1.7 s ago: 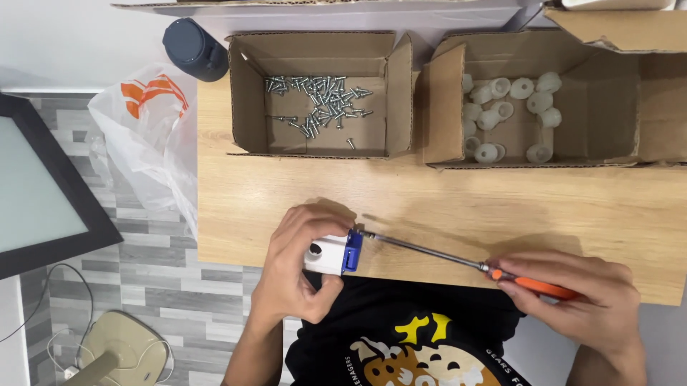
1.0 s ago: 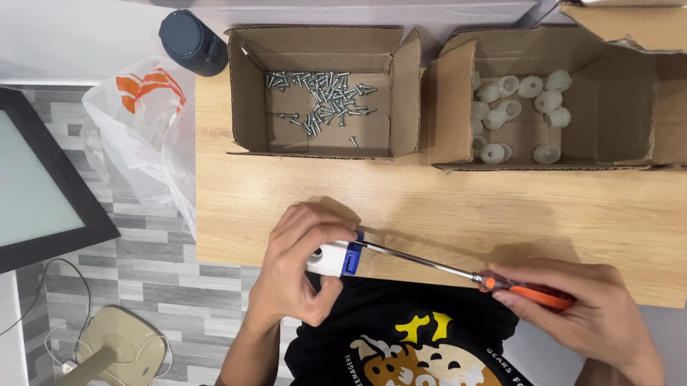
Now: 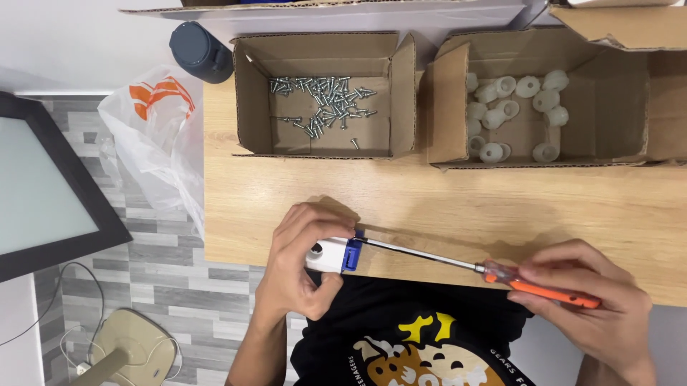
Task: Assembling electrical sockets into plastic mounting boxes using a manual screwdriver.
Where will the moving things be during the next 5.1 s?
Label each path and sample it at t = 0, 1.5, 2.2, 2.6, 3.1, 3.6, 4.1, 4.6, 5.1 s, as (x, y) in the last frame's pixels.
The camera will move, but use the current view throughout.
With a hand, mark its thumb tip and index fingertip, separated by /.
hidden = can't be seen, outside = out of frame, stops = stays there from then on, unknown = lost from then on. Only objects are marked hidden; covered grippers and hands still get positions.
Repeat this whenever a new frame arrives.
orange-handled screwdriver: (481, 269) (481, 264) (483, 266) (486, 268) (482, 266) (484, 266) (488, 262) (510, 253) (496, 246)
left hand: (338, 271)/(349, 238) (334, 273)/(352, 239) (336, 271)/(351, 238) (336, 271)/(352, 240) (335, 272)/(352, 240) (333, 274)/(350, 240) (335, 273)/(351, 240) (331, 280)/(350, 239) (379, 270)/(359, 232)
right hand: (516, 300)/(526, 268) (526, 290)/(534, 300) (521, 302)/(531, 283) (526, 298)/(537, 260) (550, 280)/(526, 261) (526, 299)/(533, 299) (538, 297)/(547, 290) (574, 277)/(571, 252) (558, 269)/(558, 249)

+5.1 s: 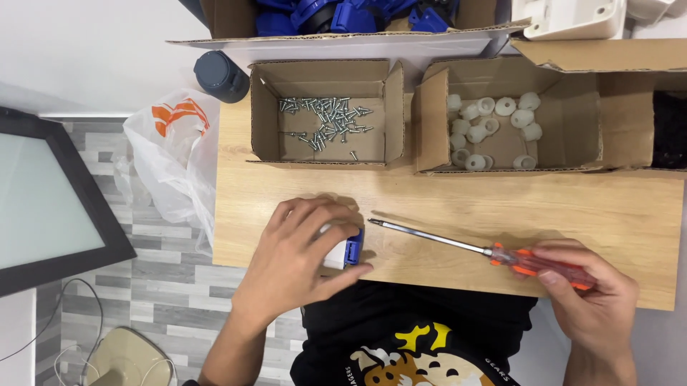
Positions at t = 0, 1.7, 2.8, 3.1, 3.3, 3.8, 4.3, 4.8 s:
orange-handled screwdriver: (486, 252) (476, 187) (475, 250) stops
white mounting box with blue socket: (335, 246) (337, 236) (326, 227) (327, 227) (327, 230) (332, 236) stops
left hand: (374, 265)/(356, 230) (353, 261)/(336, 220) (335, 221)/(330, 204) (337, 224)/(330, 205) (340, 230)/(333, 209) (337, 235)/(339, 216) (340, 226)/(345, 216) (342, 226)/(348, 216)
right hand: (543, 272)/(543, 253) (544, 241)/(559, 212) (538, 266)/(534, 248) (536, 269)/(532, 250) (537, 266)/(530, 249) (527, 250)/(514, 251) (523, 270)/(519, 231) (520, 268)/(518, 264)

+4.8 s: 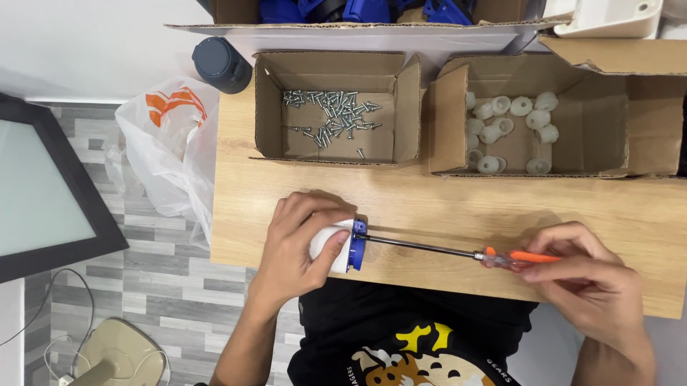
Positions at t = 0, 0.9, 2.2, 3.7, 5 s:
orange-handled screwdriver: (479, 255) (481, 252) (484, 254) (483, 260) (502, 269)
left hand: (347, 232)/(352, 220) (374, 253)/(363, 227) (374, 255)/(360, 228) (372, 250)/(362, 231) (368, 264)/(373, 254)
right hand: (526, 277)/(525, 273) (522, 279)/(530, 260) (528, 277)/(537, 265) (543, 260)/(523, 255) (571, 290)/(566, 263)

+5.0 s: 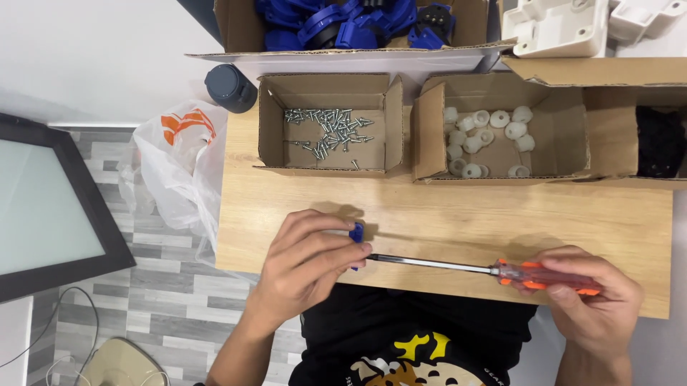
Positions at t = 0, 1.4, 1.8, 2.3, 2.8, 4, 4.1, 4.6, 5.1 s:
orange-handled screwdriver: (492, 270) (481, 279) (472, 280) (471, 273) (471, 267) (470, 273) (471, 267) (471, 259) (469, 265)
white mounting box with blue socket: (338, 246) (332, 246) (332, 245) (335, 247) (335, 255) (335, 268) stops
left hand: (359, 259)/(364, 250) (354, 270)/(357, 235) (355, 266)/(353, 236) (357, 271)/(356, 241) (357, 275)/(355, 249) (358, 284)/(356, 261) stops
right hand: (556, 288)/(551, 263) (535, 294)/(538, 271) (522, 296)/(525, 273) (519, 277)/(503, 266) (518, 275)/(507, 242) (527, 298)/(518, 253) (538, 265)/(509, 258) (516, 260)/(505, 251) (510, 281)/(509, 251)

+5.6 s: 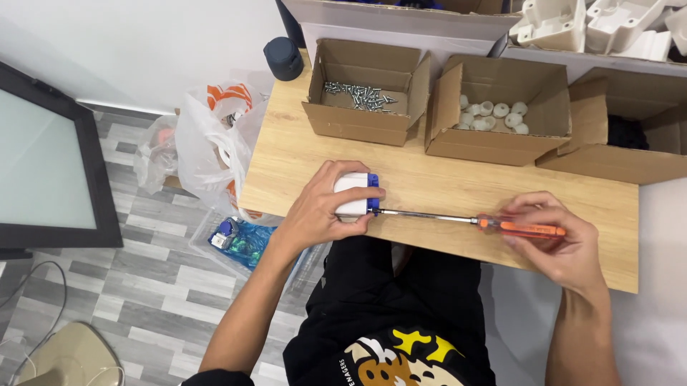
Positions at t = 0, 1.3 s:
right hand: (510, 240)/(514, 221) (518, 220)/(498, 223)

